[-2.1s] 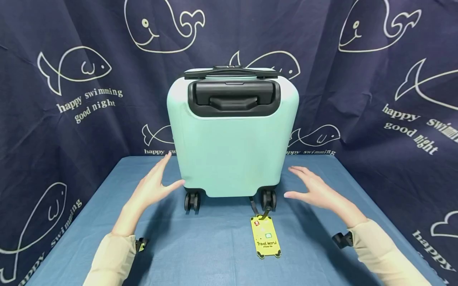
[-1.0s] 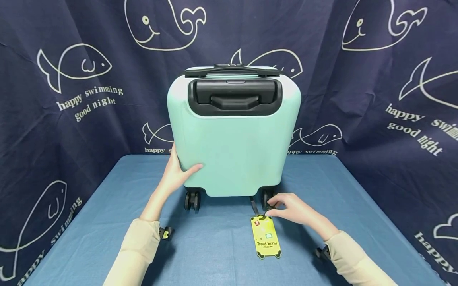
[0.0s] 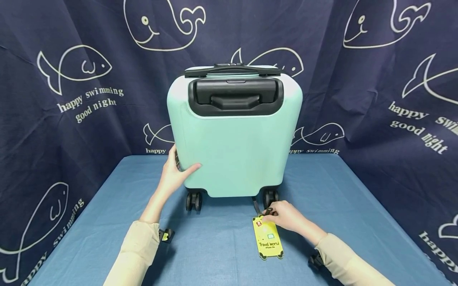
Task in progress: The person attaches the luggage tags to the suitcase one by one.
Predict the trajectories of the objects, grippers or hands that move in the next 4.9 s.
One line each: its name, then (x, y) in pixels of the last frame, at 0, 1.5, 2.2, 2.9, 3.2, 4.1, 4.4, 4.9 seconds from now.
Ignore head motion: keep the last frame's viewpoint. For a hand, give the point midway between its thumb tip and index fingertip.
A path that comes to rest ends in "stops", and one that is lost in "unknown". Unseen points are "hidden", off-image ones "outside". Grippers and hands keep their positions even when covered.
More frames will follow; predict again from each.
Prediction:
yellow luggage tag with black strap: (268, 238) (269, 239) (272, 237) (274, 232) (273, 228) (273, 211) (275, 203) (277, 190)
right hand: (267, 218) (269, 219) (272, 218) (275, 212) (275, 208) (277, 190) (278, 183) (280, 169)

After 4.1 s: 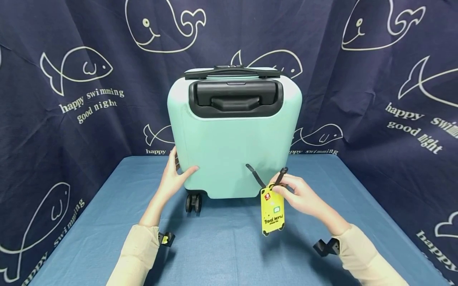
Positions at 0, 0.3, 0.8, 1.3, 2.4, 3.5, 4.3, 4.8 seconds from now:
yellow luggage tag with black strap: (273, 210) (275, 202) (276, 188) (280, 171) (285, 129) (274, 97) (264, 97) (260, 97)
right hand: (276, 189) (277, 182) (279, 168) (285, 149) (285, 101) (269, 72) (261, 73) (257, 70)

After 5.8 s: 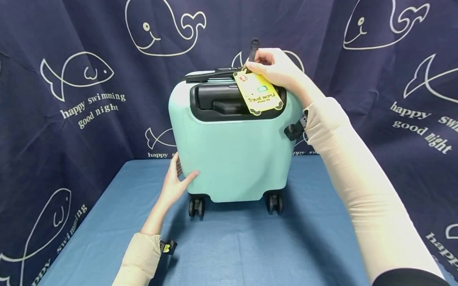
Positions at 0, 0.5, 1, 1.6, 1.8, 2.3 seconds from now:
left hand: (192, 160) (191, 163) (183, 159) (173, 142) (170, 133) (167, 112)

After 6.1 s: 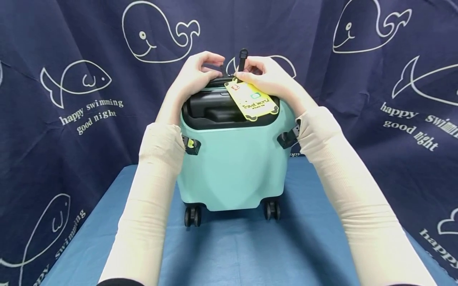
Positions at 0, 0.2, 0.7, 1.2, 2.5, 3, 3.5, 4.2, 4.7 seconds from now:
yellow luggage tag with black strap: (252, 99) (251, 99) (250, 98) (250, 96) (243, 95) stops
right hand: (246, 76) (245, 75) (245, 74) (245, 75) (245, 70) (244, 69) (247, 65) (242, 53) (241, 52)

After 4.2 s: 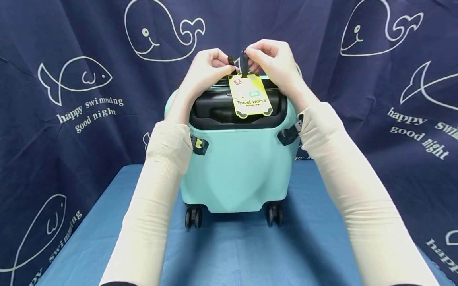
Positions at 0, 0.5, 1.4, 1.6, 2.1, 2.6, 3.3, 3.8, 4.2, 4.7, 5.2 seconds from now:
left hand: (236, 67) (238, 68) (240, 67) (241, 68) (240, 69) (239, 63) (244, 65) (245, 68) stops
right hand: (250, 52) (249, 52) (244, 58) (245, 58) (244, 60) (243, 62) stops

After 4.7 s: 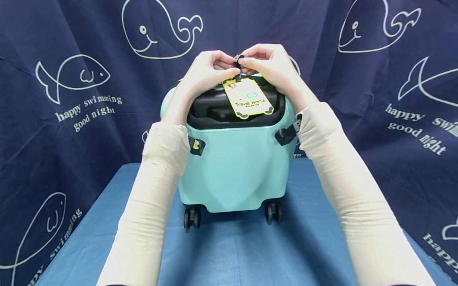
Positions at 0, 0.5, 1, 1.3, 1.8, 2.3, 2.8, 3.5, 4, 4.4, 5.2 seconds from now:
yellow luggage tag with black strap: (248, 98) (246, 98) (237, 98) stops
right hand: (243, 59) (242, 62) (244, 59) (246, 59) (246, 58) (246, 57) (251, 52) (247, 59) (247, 62) (246, 63) (247, 66)

